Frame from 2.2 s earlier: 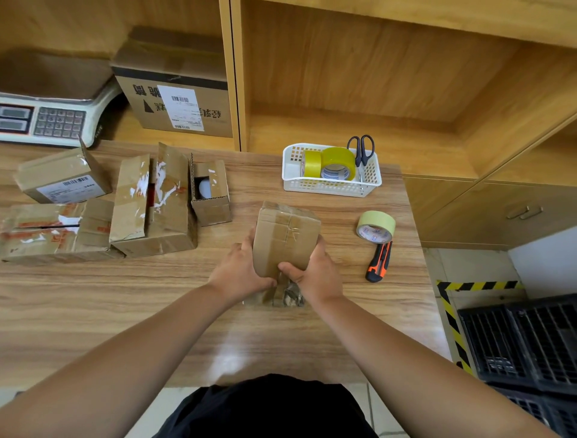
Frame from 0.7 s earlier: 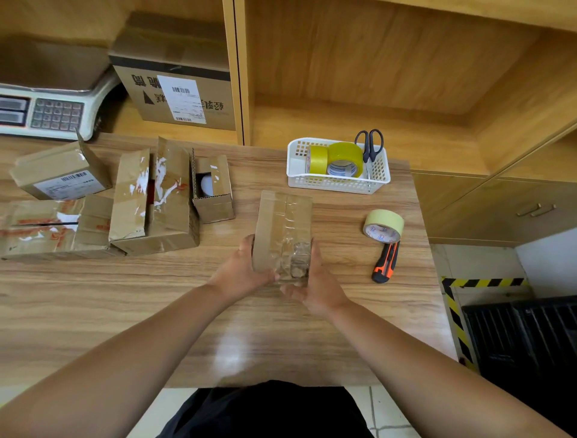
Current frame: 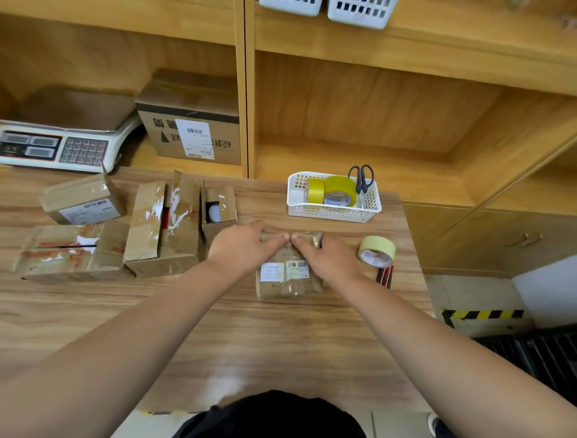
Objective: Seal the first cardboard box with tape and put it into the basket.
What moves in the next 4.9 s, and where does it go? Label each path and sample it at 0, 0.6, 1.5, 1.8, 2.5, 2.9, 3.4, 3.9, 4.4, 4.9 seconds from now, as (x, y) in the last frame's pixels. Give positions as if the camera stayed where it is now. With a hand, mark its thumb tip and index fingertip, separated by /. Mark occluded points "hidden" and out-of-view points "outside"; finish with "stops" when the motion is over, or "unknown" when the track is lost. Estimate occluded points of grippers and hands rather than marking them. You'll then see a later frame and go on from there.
taped cardboard box with Machenike print: (288, 266) (288, 276) (292, 273) (291, 271) (279, 280) (270, 268) (267, 265) (263, 266) (253, 282) (213, 350)
left hand: (286, 231)/(268, 228) (291, 262)/(279, 236) (295, 297)/(271, 227) (288, 296)/(270, 226) (288, 251)/(278, 243) (261, 269)/(217, 243) (242, 253)/(234, 266) (229, 257)/(229, 269) (216, 281)/(221, 277) (162, 367)/(169, 348)
right hand: (294, 233)/(302, 248) (292, 252)/(314, 276) (289, 251)/(307, 257) (307, 232)/(307, 253) (311, 262)/(291, 278) (314, 257)/(333, 262) (291, 246)/(307, 259) (307, 257)/(303, 267) (294, 275)/(289, 285) (261, 327)/(256, 330)

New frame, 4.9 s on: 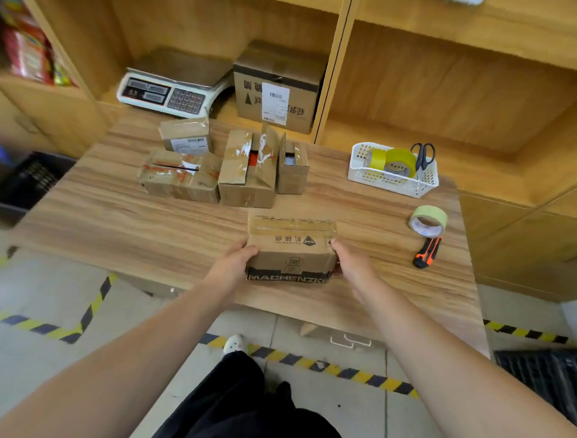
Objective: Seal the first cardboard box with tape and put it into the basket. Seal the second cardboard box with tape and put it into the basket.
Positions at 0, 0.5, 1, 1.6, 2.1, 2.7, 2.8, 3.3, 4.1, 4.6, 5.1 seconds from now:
taped cardboard box with Machenike print: (291, 248) (179, 243) outside outside outside outside outside outside (72, 194) stops
left hand: (256, 248)/(260, 239) (113, 259)/(120, 244) outside outside outside outside outside outside (42, 187)/(49, 185) (40, 187)/(47, 184) (13, 178)/(19, 179)
right hand: (330, 239)/(323, 245) (212, 230)/(203, 233) outside outside outside outside outside outside (69, 195)/(69, 194) (61, 196)/(67, 190) (36, 185)/(42, 187)

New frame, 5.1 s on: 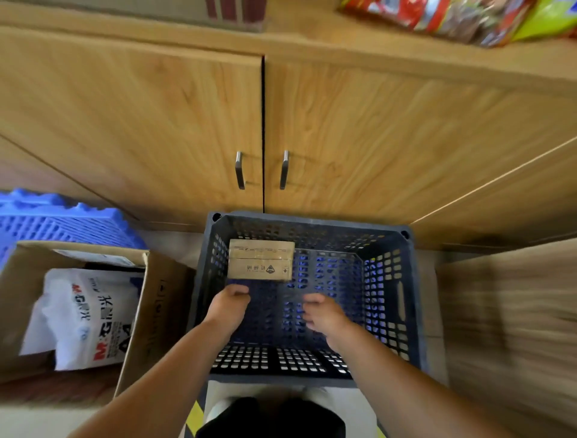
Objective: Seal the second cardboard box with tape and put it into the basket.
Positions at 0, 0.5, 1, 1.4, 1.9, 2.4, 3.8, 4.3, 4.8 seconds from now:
left hand: (246, 298)/(248, 292) (368, 344)/(391, 339) unknown
right hand: (304, 306)/(302, 301) outside unknown

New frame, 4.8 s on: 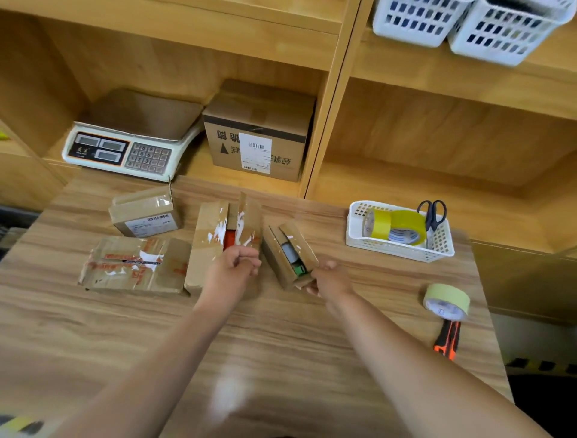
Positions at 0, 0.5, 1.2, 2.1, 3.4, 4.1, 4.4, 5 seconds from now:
small narrow cardboard box: (291, 256) (327, 322) (330, 321) (323, 333) (319, 327) (313, 335) (314, 337) (324, 336)
left hand: (247, 259)/(258, 254) (301, 299)/(305, 283) (328, 320)/(327, 292) (324, 307)/(319, 290) (334, 291)/(331, 293) (336, 294)/(329, 301) (330, 313)/(314, 285) (322, 334)/(321, 300)
right hand: (313, 273)/(313, 268) (357, 312)/(344, 302) (348, 309)/(351, 307) (345, 339)/(345, 312) (347, 326)/(342, 302) (334, 332)/(338, 313) (339, 337)/(336, 312) (336, 355)/(344, 300)

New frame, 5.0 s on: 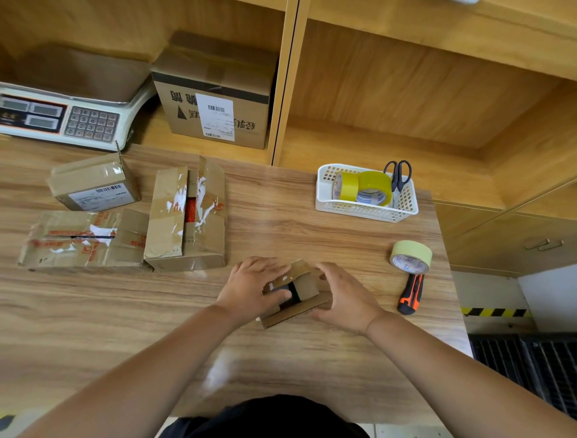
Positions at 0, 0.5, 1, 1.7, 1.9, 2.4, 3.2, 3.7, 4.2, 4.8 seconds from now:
small narrow cardboard box: (292, 294) (286, 289) (278, 284) (278, 283) (283, 283) (290, 284) (278, 286) (286, 291) stops
pale yellow tape roll: (411, 256) (411, 256) (411, 256) (411, 256) (411, 256) (411, 256) (414, 257) (409, 261) (388, 273) (378, 274)
orange and black utility knife: (411, 294) (411, 294) (411, 294) (411, 294) (411, 294) (411, 294) (411, 294) (411, 294) (373, 296) (371, 305)
left hand: (289, 291)/(289, 261) (289, 286)/(283, 260) (275, 288)/(256, 254) (266, 277)/(263, 262) (277, 279)/(269, 260) (304, 301)/(283, 249) (335, 307)/(317, 262) (370, 320)/(365, 286) (374, 301)/(362, 270) (375, 299)/(363, 297)
right hand: (304, 311)/(311, 259) (296, 290)/(301, 265) (292, 282)/(294, 257) (291, 277)/(290, 259) (299, 271)/(293, 257) (297, 276)/(295, 259) (419, 261)/(430, 241) (409, 262)/(413, 254) (372, 253)/(375, 259) (376, 264)/(374, 263)

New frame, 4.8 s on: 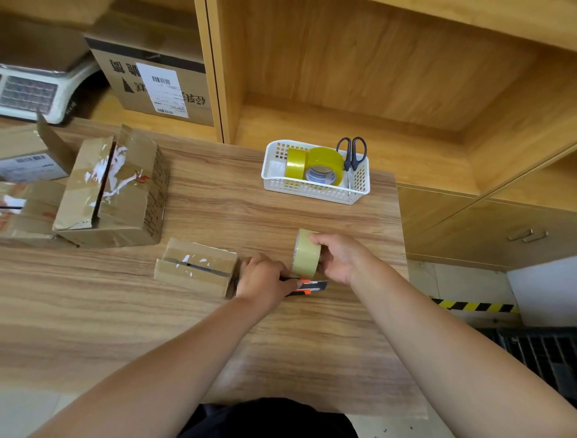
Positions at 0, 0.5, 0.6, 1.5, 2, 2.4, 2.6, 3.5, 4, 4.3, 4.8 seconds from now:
orange and black utility knife: (302, 287) (303, 311) (301, 308) (307, 288) (313, 284) (338, 259) (308, 235) (313, 273) (309, 279) (306, 282) (305, 287)
left hand: (301, 279)/(292, 277) (305, 302)/(298, 308) (302, 300)/(292, 306) (314, 267)/(313, 278) (309, 259)/(310, 267) (306, 274)/(302, 273) (296, 287)/(295, 281) (276, 299)/(276, 292) (279, 291)/(279, 285) stops
right hand: (305, 242)/(303, 241) (300, 252)/(301, 246) (301, 253)/(301, 246) (302, 296)/(300, 302) (308, 291)/(312, 296) (333, 267)/(335, 273) (313, 250)/(312, 242) (326, 274)/(333, 271) (318, 279)/(312, 268) (316, 281)/(314, 274) (315, 286)/(317, 282)

